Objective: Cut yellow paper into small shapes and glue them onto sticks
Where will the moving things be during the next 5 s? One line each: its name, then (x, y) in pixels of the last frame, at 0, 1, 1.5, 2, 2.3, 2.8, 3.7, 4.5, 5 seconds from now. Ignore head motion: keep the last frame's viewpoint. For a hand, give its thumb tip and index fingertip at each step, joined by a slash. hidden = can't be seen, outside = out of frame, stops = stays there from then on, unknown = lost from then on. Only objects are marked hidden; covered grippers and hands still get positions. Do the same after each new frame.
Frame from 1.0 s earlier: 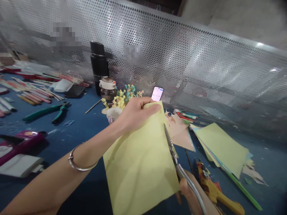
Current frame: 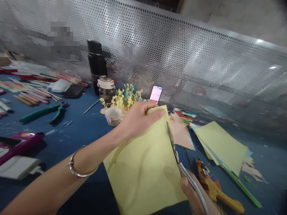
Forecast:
large yellow paper sheet: (145, 165) (144, 165) (144, 165) (147, 169) (148, 170) (147, 170) (147, 171) (148, 172) (148, 174)
left hand: (162, 110)/(151, 119) (162, 110)/(150, 118) (159, 115)/(155, 121) (163, 120)/(161, 126) (163, 120)/(159, 127) (163, 120)/(157, 127) (165, 120)/(162, 127) (166, 125)/(160, 130) (169, 126)/(162, 132)

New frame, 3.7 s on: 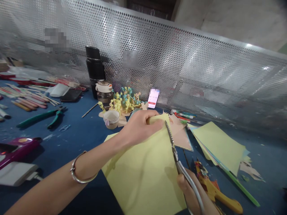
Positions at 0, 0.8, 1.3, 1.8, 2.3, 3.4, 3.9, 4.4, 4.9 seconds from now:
large yellow paper sheet: (143, 172) (145, 173) (145, 175) (146, 175) (146, 176) (145, 177) (140, 176) (41, 197) (105, 186)
silver scissors: (177, 161) (178, 160) (178, 160) (179, 159) (179, 159) (177, 159) (169, 153) (173, 151) (178, 141)
left hand: (161, 121)/(158, 129) (163, 126)/(157, 132) (165, 128)/(159, 134) (165, 128)/(158, 134) (165, 128)/(159, 134) (164, 128)/(156, 133) (149, 107)/(137, 117) (126, 110)/(110, 111) (137, 141)/(136, 139)
right hand: (177, 176)/(170, 164) (179, 174)/(169, 163) (179, 173)/(169, 161) (179, 173)/(169, 161) (179, 173)/(169, 162) (176, 172)/(162, 168) (170, 158)/(171, 176) (175, 153)/(169, 168) (175, 151)/(176, 152)

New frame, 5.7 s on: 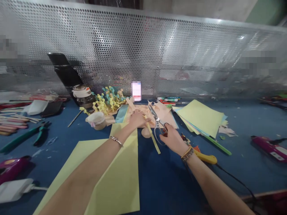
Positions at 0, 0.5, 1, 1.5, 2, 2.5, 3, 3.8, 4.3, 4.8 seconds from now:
large yellow paper sheet: (101, 179) (101, 179) (101, 179) (101, 179) (101, 179) (98, 179) (93, 168) (90, 164) stops
silver scissors: (158, 123) (157, 121) (155, 126) (152, 129) stops
narrow yellow paper strip: (147, 148) (147, 150) (143, 152) (149, 169) (155, 163) (155, 162) (155, 162) (154, 167) (144, 153) (138, 147)
right hand: (162, 133)/(162, 130) (160, 133)/(161, 131) (162, 133)/(162, 126) (143, 155)/(146, 162) (146, 148)/(146, 156) (146, 149)/(146, 157) (146, 149)/(146, 156) (147, 153)/(150, 160) (144, 152)/(145, 158) (149, 142)/(144, 137)

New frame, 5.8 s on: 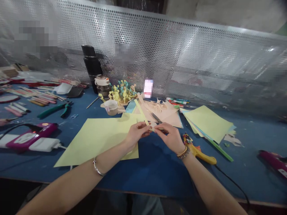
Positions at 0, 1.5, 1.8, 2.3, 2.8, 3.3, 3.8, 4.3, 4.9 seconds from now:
narrow yellow paper strip: (145, 118) (154, 126) stops
left hand: (152, 126)/(151, 125) (154, 127)/(153, 128) (153, 127)/(153, 126) (155, 131)/(157, 127) (153, 127)/(152, 127) (154, 128)/(152, 126) (153, 126)/(151, 126) (154, 128)/(152, 127) (154, 127)/(153, 127)

